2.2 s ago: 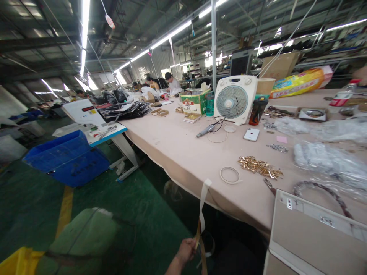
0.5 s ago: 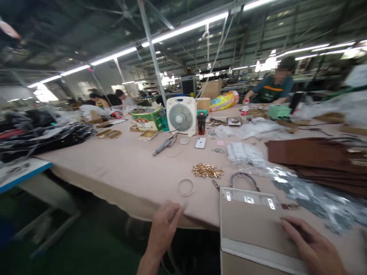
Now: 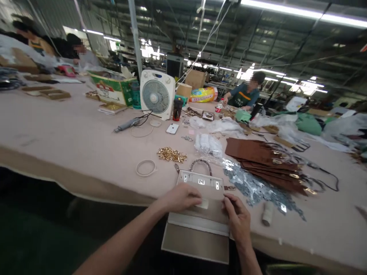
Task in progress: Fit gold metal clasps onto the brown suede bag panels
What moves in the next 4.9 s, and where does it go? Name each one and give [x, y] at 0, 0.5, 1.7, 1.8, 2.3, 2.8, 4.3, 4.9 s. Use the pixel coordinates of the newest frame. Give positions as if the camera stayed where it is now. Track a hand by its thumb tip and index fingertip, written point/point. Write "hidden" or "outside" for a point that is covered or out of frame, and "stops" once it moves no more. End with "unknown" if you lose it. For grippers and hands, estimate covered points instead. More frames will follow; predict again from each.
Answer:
left hand: [202, 204]/[203, 205] [201, 204]/[204, 204] [201, 199]/[202, 203] [202, 198]/[202, 203] [203, 198]/[203, 202] [202, 197]/[204, 200] [193, 205]/[201, 192] [195, 203]/[197, 203]
right hand: [226, 201]/[224, 197] [203, 205]/[201, 202] [230, 194]/[228, 193] [233, 187]/[231, 187] [219, 181]/[220, 186] [217, 184]/[217, 182] [198, 202]/[195, 199] [198, 202]/[197, 203]

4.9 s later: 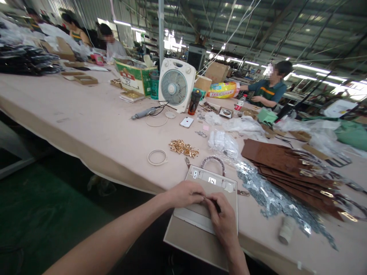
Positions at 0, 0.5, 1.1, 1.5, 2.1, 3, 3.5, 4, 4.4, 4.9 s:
left hand: [204, 200]/[206, 201] [205, 201]/[204, 203] [204, 198]/[203, 201] [204, 196]/[203, 199] [203, 195]/[202, 198] [204, 187]/[203, 189] [196, 201]/[203, 172] [193, 201]/[203, 177] [197, 196]/[200, 198] [196, 196]/[197, 202]
right hand: [208, 201]/[206, 201] [208, 201]/[206, 203] [219, 179]/[217, 179] [211, 176]/[210, 178] [211, 174]/[210, 177] [216, 171]/[214, 167] [207, 190]/[206, 183] [199, 195]/[196, 193] [202, 195]/[199, 197] [200, 198]/[198, 198]

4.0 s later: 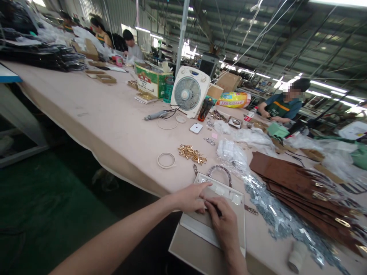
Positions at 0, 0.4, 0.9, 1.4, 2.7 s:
left hand: [202, 210]/[213, 186] [206, 205]/[209, 208] [205, 205]/[206, 212] [205, 203]/[207, 207] [202, 207]/[204, 209]
right hand: [208, 205]/[205, 202] [211, 205]/[208, 206] [210, 208]/[207, 208] [208, 206]/[206, 207] [202, 177]/[201, 180]

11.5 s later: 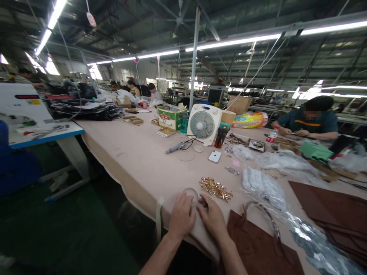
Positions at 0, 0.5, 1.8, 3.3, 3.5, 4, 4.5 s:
brown suede bag panel with beige lining and handle: [261, 252] [261, 252] [269, 264] [292, 253] [287, 253] [279, 261] [283, 273]
gold metal clasp: hidden hidden hidden [283, 211] [285, 219] [272, 215] [234, 201]
left hand: [190, 209]/[195, 199] [195, 208]/[202, 205] [199, 204]/[205, 199] [286, 205]/[282, 204] [290, 215]/[287, 215] [274, 208]/[270, 208] [234, 198]/[233, 196]
right hand: [200, 206]/[200, 195] [205, 212]/[201, 210] [269, 219]/[267, 219] [311, 228]/[304, 226] [303, 225]/[296, 218] [298, 225]/[294, 221] [313, 231]/[305, 229]

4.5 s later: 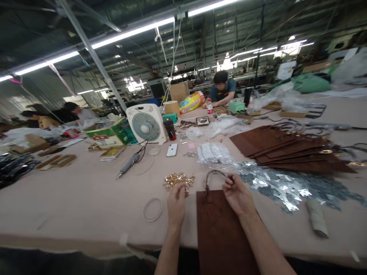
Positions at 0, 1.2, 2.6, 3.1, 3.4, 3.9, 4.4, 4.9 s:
brown suede bag panel with beige lining and handle: [224, 233] [220, 225] [221, 229] [226, 231] [225, 237] [225, 234] [225, 227] [224, 222]
gold metal clasp: hidden hidden [207, 178] [220, 184] [219, 184] [222, 185] [222, 185] [218, 183]
left hand: [184, 187]/[185, 184] [184, 172]/[185, 174] [209, 180]/[207, 178] [217, 184]/[217, 181] [219, 186]/[217, 183] [222, 187]/[220, 183] [222, 187]/[220, 184] [215, 184]/[214, 180]
right hand: [237, 176]/[235, 177] [230, 176]/[231, 178] [232, 177]/[231, 178] [228, 179]/[225, 177] [226, 181]/[223, 178] [226, 181]/[224, 179] [225, 181]/[223, 179] [223, 181]/[221, 177]

